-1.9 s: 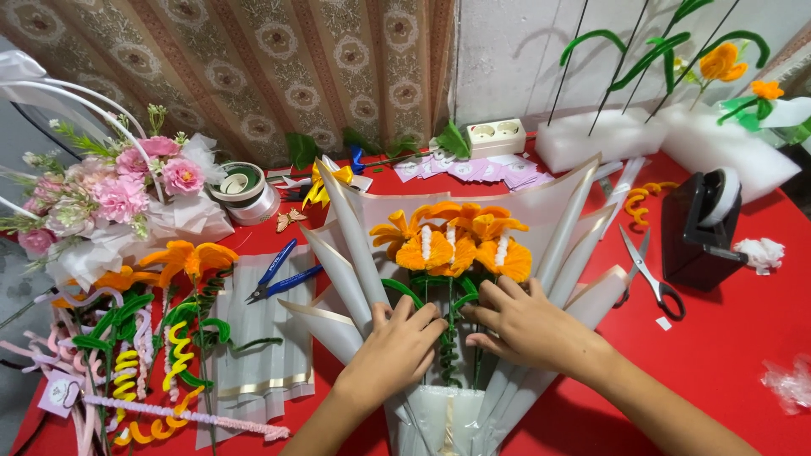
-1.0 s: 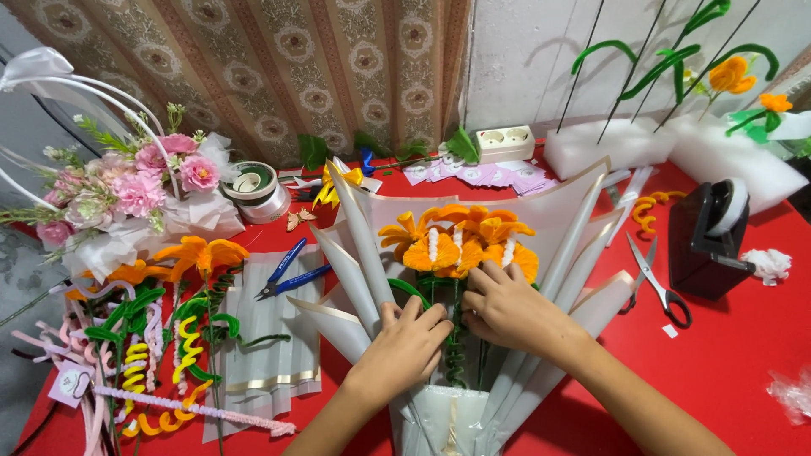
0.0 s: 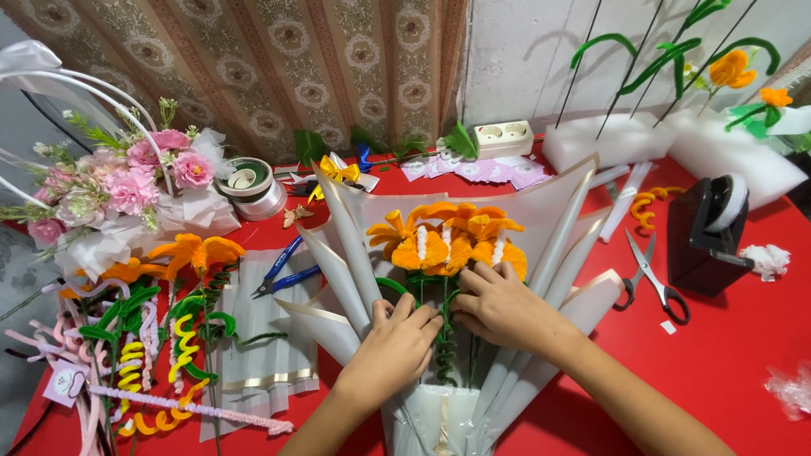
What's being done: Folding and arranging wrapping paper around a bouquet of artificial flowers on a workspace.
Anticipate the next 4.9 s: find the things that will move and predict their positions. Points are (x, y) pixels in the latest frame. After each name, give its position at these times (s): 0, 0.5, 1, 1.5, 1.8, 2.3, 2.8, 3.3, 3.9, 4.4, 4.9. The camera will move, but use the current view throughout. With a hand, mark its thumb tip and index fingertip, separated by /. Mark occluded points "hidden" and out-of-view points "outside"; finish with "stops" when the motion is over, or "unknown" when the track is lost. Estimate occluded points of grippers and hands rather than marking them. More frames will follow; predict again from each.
left hand: (430, 344)/(438, 316) (422, 337)/(436, 304) (420, 332)/(427, 306) (421, 333)/(426, 316) (439, 324)/(432, 305) (432, 313)/(422, 314) (426, 310)/(419, 311) (447, 316)/(447, 319) (439, 310)/(432, 319) (438, 316)/(432, 320) (433, 318)/(423, 320)
right hand: (456, 316)/(461, 308) (457, 313)/(459, 298) (459, 321)/(453, 309) (447, 331)/(453, 310) (450, 330)/(449, 295) (451, 323)/(454, 310) (454, 322)/(459, 315) (467, 319)/(473, 296) (473, 316)/(474, 307) (457, 315)/(467, 308) (455, 312)/(454, 307)

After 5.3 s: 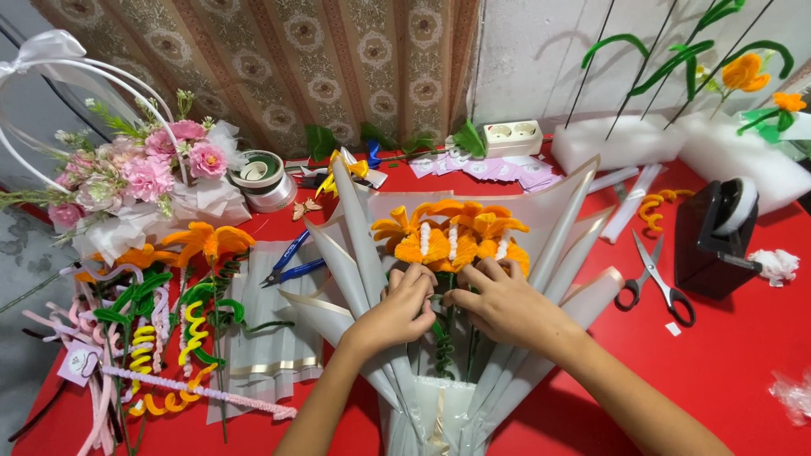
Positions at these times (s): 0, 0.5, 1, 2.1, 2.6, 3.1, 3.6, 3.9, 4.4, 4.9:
green spiral pipe-cleaner stem: (226, 276) (226, 276) (226, 276) (226, 276) (226, 276) (226, 276) (226, 276) (226, 276) (225, 258) (224, 231)
left hand: (429, 308)/(425, 307) (442, 303)/(441, 307) (440, 302)/(435, 308) (438, 311)/(438, 304) (367, 292)/(376, 277) (172, 381)/(186, 361) (157, 426)/(170, 409) (161, 384)/(173, 364) (215, 280)/(241, 250) (233, 249)/(232, 226)
right hand: (471, 310)/(460, 301) (462, 304)/(469, 298) (470, 283)/(465, 286) (468, 312)/(466, 305) (512, 290)/(504, 270) outside outside (464, 448)/(464, 415) unknown

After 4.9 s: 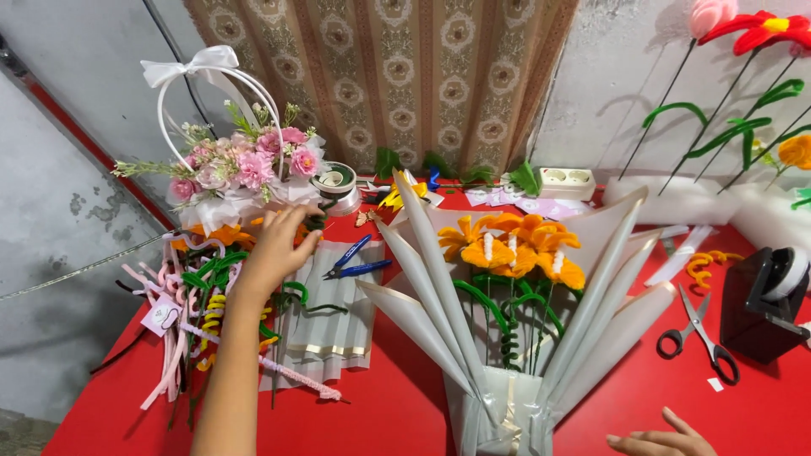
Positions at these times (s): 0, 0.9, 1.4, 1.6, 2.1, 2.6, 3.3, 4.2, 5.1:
green spiral pipe-cleaner stem: (313, 223) (516, 338) (524, 311) (524, 316) (524, 328) (527, 326) (531, 327) (527, 315) (600, 312)
left hand: (322, 238)/(323, 219) (490, 356)/(517, 322) (504, 324)/(516, 297) (531, 333)/(547, 312) (504, 324)/(508, 321) (509, 343)/(528, 333) (512, 338)/(529, 330) (496, 315)/(511, 296) (546, 376)/(568, 355)

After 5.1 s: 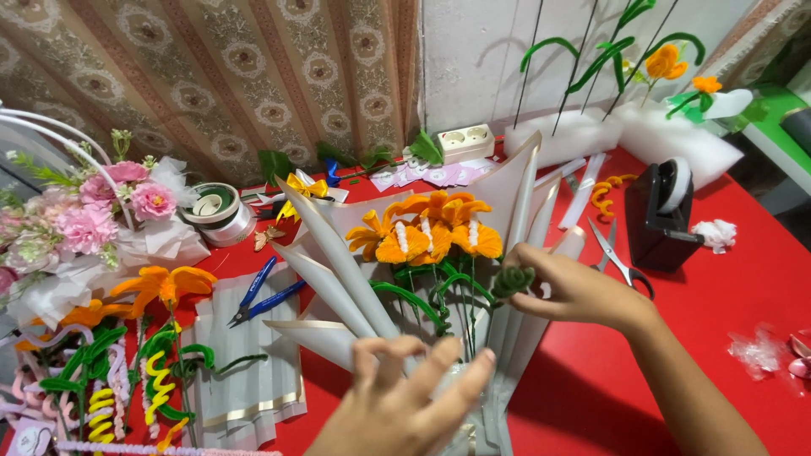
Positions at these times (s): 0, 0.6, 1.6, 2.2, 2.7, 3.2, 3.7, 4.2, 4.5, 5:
green spiral pipe-cleaner stem: (513, 281) (480, 333) (483, 324) (493, 321) (483, 338) (474, 351) (479, 338) (473, 339) (483, 337) (490, 332)
left hand: (467, 387)/(483, 360) (471, 434)/(483, 397) stops
right hand: (509, 303)/(512, 288) (498, 342)/(481, 324) (483, 324)/(463, 319) (495, 318)/(466, 317) (494, 334)/(479, 334) (484, 346)/(470, 341) (483, 346)/(485, 331) (487, 333)/(477, 327) (481, 340)/(489, 326) (497, 339)/(501, 329)

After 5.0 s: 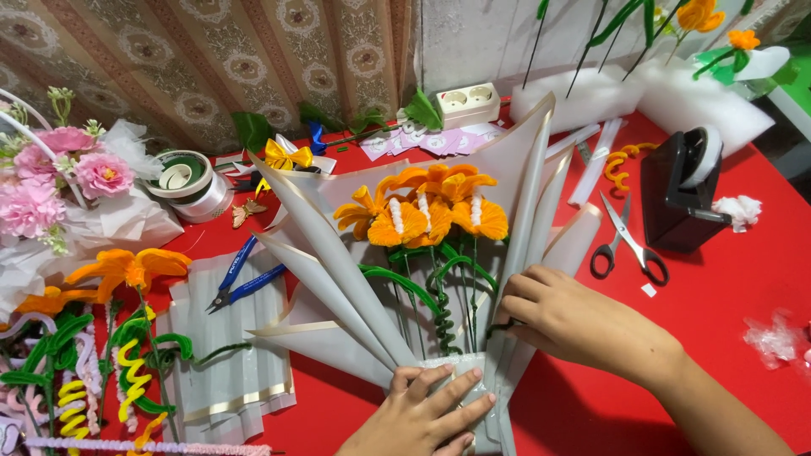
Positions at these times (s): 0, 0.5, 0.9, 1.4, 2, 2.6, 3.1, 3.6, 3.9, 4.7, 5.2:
green spiral pipe-cleaner stem: (499, 327) (487, 332) (484, 332) (484, 332) (483, 334) (485, 323) (481, 326) (483, 331) (484, 322) (476, 317) (479, 324)
green spiral pipe-cleaner stem: (444, 318) (444, 318) (444, 318) (444, 318) (444, 318) (444, 318) (444, 318) (444, 318) (444, 318) (444, 318) (450, 333)
left hand: (471, 434)/(491, 398) (469, 435)/(490, 399) (469, 434)/(490, 398) (469, 434)/(489, 399) (470, 434)/(490, 399) (469, 433)/(489, 399) (470, 432)/(489, 396) (471, 432)/(489, 396) (471, 434)/(490, 397) (470, 438)/(489, 399) (441, 314)/(443, 308)
right hand: (508, 335)/(512, 324) (488, 330)/(496, 320) (484, 336)/(491, 327) (483, 341)/(493, 334) (483, 340)/(494, 335) (476, 340)/(482, 332) (475, 346)/(480, 339) (489, 343)/(482, 331) (499, 325)/(486, 309) (486, 316)/(497, 303) (483, 312)/(491, 310)

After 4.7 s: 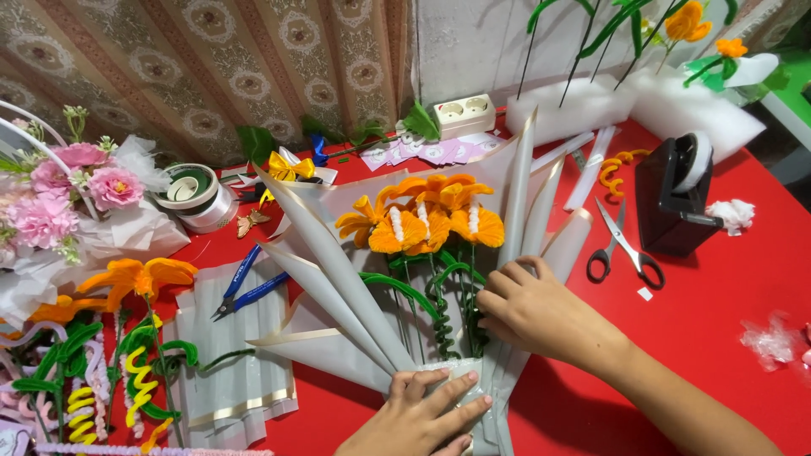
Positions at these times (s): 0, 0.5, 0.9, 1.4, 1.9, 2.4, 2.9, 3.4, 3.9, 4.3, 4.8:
green spiral pipe-cleaner stem: (441, 324) (448, 337) (453, 343) (453, 346) hidden hidden hidden (450, 328) stops
left hand: (469, 441)/(487, 402) (440, 319)/(442, 313) (457, 318)/(453, 310) (462, 325)/(460, 301) (468, 328)/(461, 307) (466, 328)/(456, 310) (465, 327)/(464, 299) (460, 316)/(449, 310) (451, 317)/(449, 309) stops
right hand: (484, 321)/(494, 308) (481, 316)/(489, 314) (490, 327)/(486, 313) (487, 331)/(485, 316) (484, 327)/(480, 317) (482, 324)/(481, 322) (491, 328)/(483, 321) (490, 322)/(477, 310) stops

